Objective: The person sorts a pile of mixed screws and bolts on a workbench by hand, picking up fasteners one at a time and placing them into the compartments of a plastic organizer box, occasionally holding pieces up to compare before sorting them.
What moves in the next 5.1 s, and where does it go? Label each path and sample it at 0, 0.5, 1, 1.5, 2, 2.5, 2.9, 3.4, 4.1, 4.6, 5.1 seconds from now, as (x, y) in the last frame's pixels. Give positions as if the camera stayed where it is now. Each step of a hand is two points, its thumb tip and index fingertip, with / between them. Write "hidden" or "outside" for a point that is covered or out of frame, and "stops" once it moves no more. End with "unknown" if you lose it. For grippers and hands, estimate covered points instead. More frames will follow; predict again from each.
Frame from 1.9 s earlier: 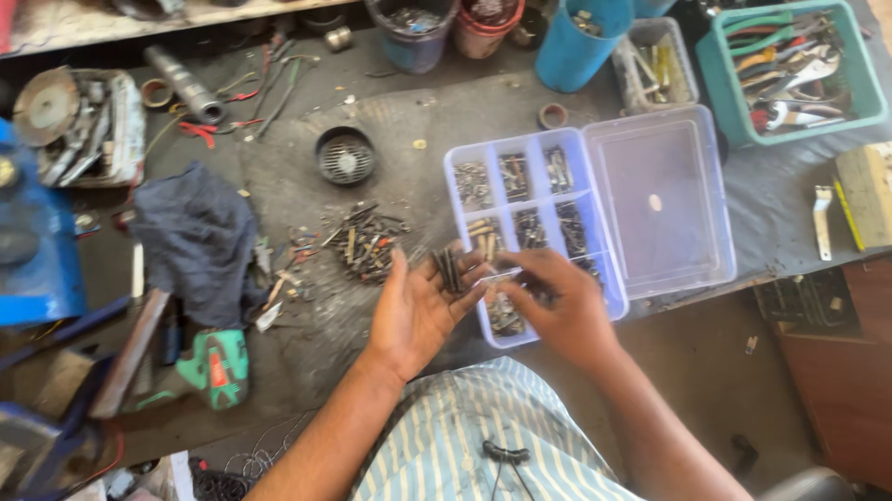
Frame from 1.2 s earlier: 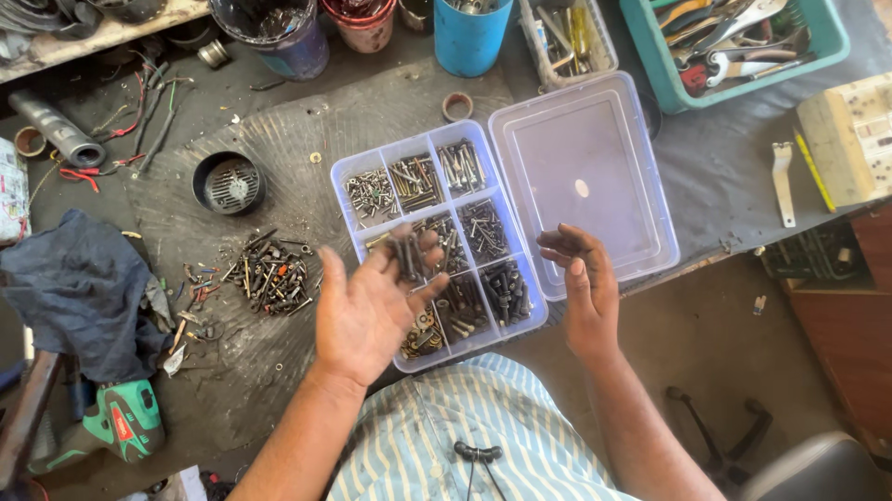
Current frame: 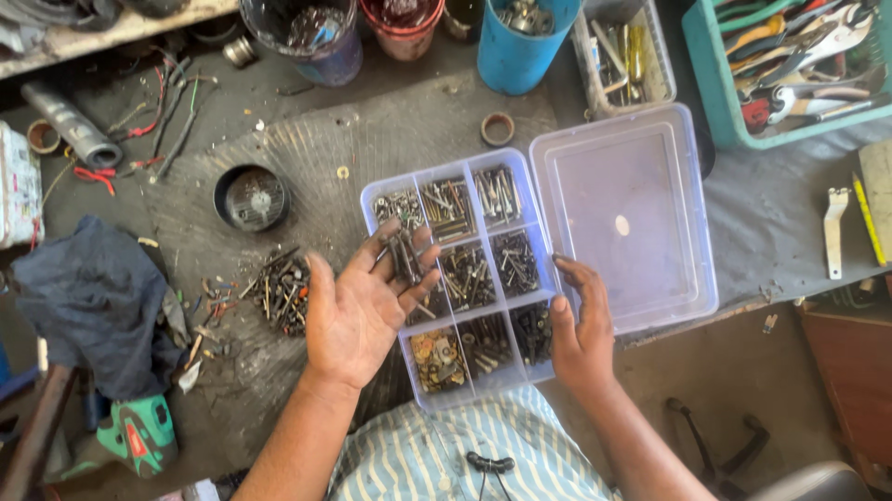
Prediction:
bunch of long dark bolts: (404, 259) (395, 221) (401, 219) (439, 215) hidden hidden hidden hidden hidden hidden hidden
left hand: (305, 252)/(399, 224) (298, 219)/(388, 192) (306, 217)/(399, 194) (343, 209)/(433, 184) (396, 210)/(441, 197) (94, 302)/(104, 237) (287, 295)/(258, 269) (293, 291)/(281, 280) (253, 296)/(239, 285) (261, 309)/(247, 294) (296, 310)/(308, 284)
right hand: (557, 294)/(563, 262) (561, 299)/(564, 265) (559, 304)/(563, 272) (560, 300)/(560, 269) (562, 300)/(565, 270) (565, 299)/(564, 264) (555, 290)/(555, 259) (546, 286)/(551, 256) (297, 290)/(282, 272) (292, 290)/(288, 276) (332, 311)/(336, 295)

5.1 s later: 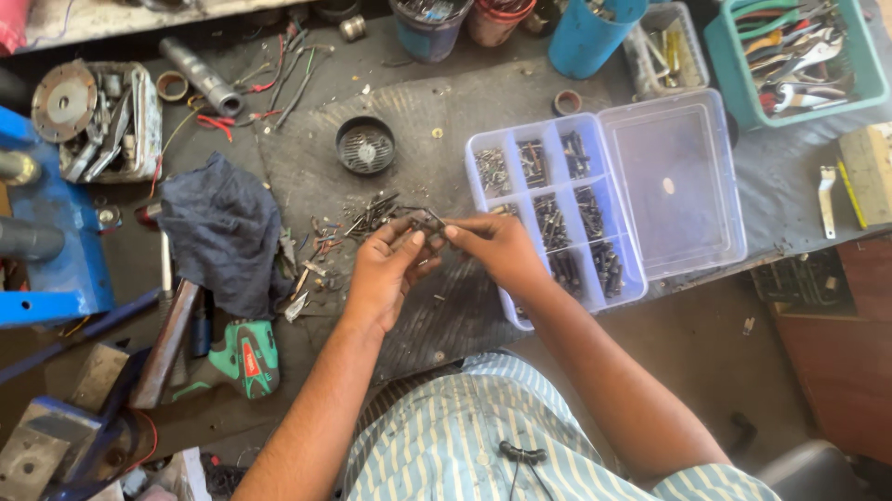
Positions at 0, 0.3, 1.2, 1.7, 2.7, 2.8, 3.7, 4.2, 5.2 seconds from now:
slim dark bolt: (433, 218) (542, 225) (601, 207) (578, 211) hidden hidden hidden hidden hidden
left hand: (422, 228)/(426, 211) (492, 225)/(494, 207) (450, 211)/(445, 187) (432, 242)/(430, 225) (372, 218)/(367, 201) (389, 227)/(381, 210) (405, 236)/(398, 228) (473, 266)/(457, 239) (384, 241)/(369, 242)
right hand: (449, 234)/(443, 227) (553, 243)/(548, 235) (605, 218)/(603, 208) (579, 215)/(584, 205) (575, 146)/(580, 142) (568, 151)/(573, 147) (530, 232)/(525, 203) (481, 288)/(475, 279) (482, 270)/(473, 259)

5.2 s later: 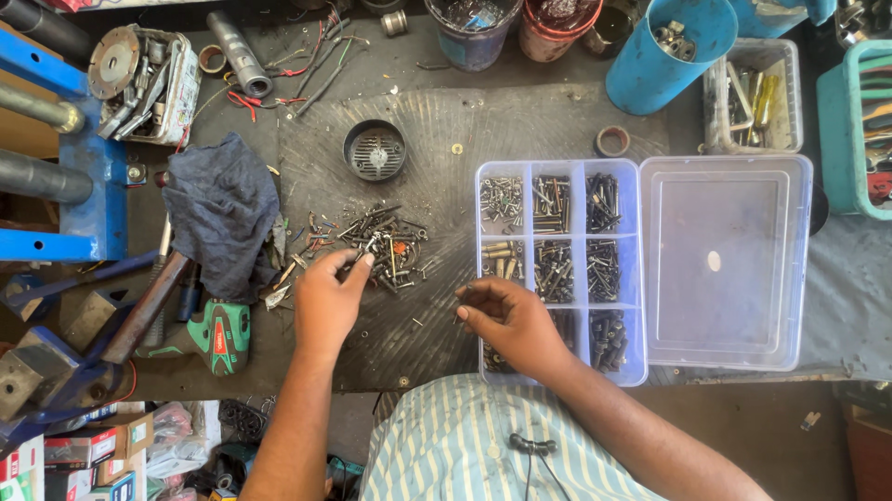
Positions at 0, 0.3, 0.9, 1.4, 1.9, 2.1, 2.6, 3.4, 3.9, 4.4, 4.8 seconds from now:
short black bolt: (464, 298) (469, 296) (477, 297) (628, 313) (635, 323) (593, 320) (573, 311) (580, 302) (587, 296) (599, 200) hidden
silver screw with a wide head: hidden (445, 282) (463, 274) (536, 275) (580, 278) hidden hidden hidden hidden hidden hidden
left hand: (371, 258)/(360, 254) (434, 301)/(440, 298) (457, 292)/(466, 291) (525, 290)/(529, 287) (576, 290)/(580, 287) (581, 317)/(581, 311) (564, 316)/(566, 314) (578, 317)/(577, 301) (586, 277)/(583, 275) (601, 218)/(603, 188) (599, 159)/(612, 143)
right hand: (463, 314)/(460, 298) (470, 306)/(468, 292) (481, 309)/(485, 296) (638, 309)/(648, 298) (647, 324)/(655, 316) (614, 329)/(620, 317) (582, 325)/(576, 309) (578, 323)/(580, 304) (588, 320)/(602, 301) (690, 299)/(686, 282) (682, 302)/(684, 286)

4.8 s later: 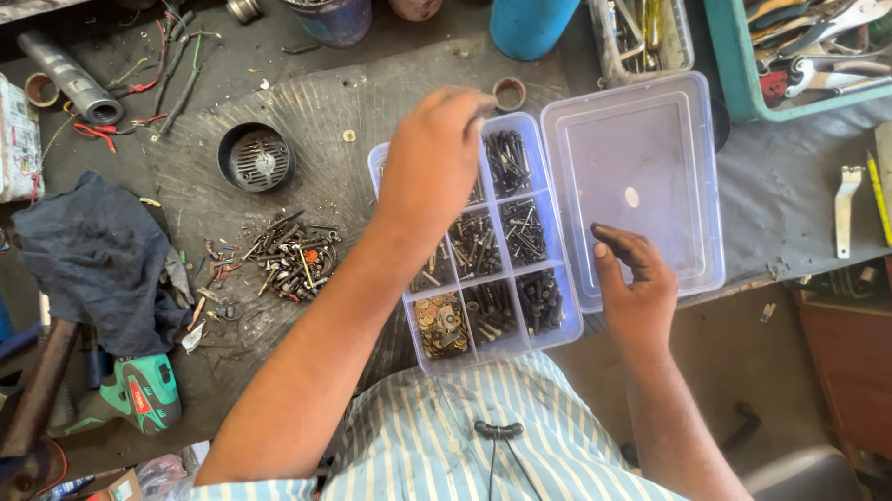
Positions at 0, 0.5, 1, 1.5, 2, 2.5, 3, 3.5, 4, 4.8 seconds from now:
brass-coloured bolt: hidden hidden hidden hidden hidden (336, 309) (491, 262) hidden hidden hidden
left hand: (479, 118)/(489, 98) (242, 240)/(238, 220) (267, 291)/(245, 267) (287, 293)/(275, 285) (273, 300)/(266, 295) (321, 313)/(319, 299) (468, 266)/(480, 250) (463, 138)/(483, 115) (398, 208)/(360, 162) (394, 201)/(362, 160)
right hand: (600, 246)/(600, 229) (578, 242)/(581, 225) (496, 275)/(497, 258) (415, 339)/(408, 320) (298, 285)/(299, 258) (350, 333)/(349, 294) (503, 285)/(503, 264) (531, 187)/(542, 163) (532, 160)/(541, 142) (533, 159)/(540, 145)

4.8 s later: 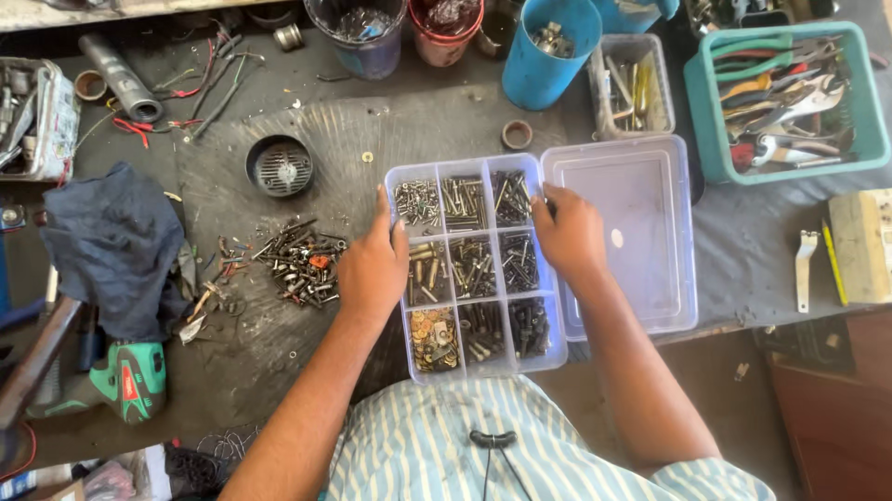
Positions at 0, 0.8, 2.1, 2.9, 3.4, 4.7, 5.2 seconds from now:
left hand: (403, 220)/(378, 180) (291, 249)/(278, 236) (277, 228)/(272, 214) (285, 228)/(285, 213) (308, 247)/(299, 226) (340, 249)/(335, 241) (347, 261)/(344, 245)
right hand: (532, 195)/(539, 185) (533, 189)/(538, 177) (524, 196)/(534, 176) (516, 202)/(522, 183) stops

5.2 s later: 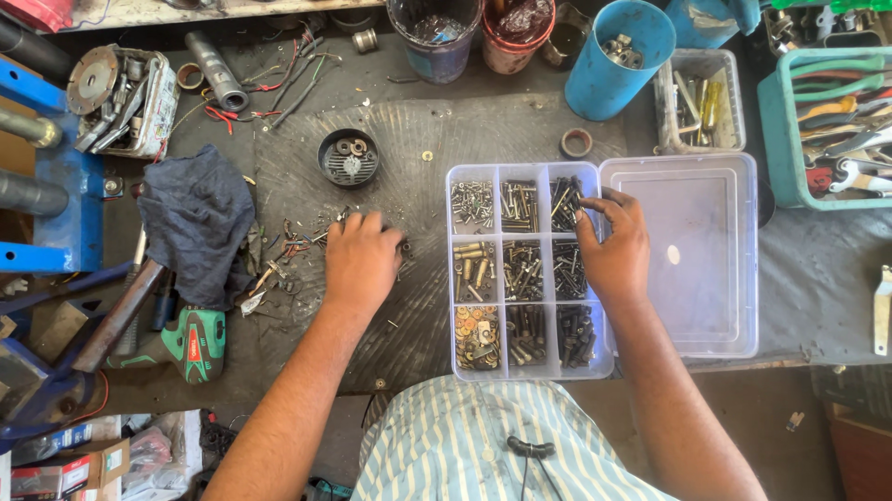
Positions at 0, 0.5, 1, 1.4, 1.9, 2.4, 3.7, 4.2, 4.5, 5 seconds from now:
thin metal ring: hidden hidden hidden hidden hidden hidden (383, 343) (381, 362) hidden hidden
left hand: (400, 254)/(398, 238) (527, 281)/(536, 269) (439, 267)/(424, 259) (375, 294)/(370, 272) (386, 294)/(369, 265) (388, 302)/(366, 269) (375, 376)/(409, 317) (396, 362)/(406, 329) (386, 308)/(395, 301) (370, 298)/(379, 294)
right hand: (577, 210)/(581, 195) (593, 205)/(581, 194) (594, 206)/(582, 195) (594, 207)/(581, 194) (590, 205)/(591, 187) (500, 298)/(510, 272) (413, 340)/(412, 338) (403, 351)/(399, 348) (546, 330)/(554, 323) (586, 320)/(590, 302)

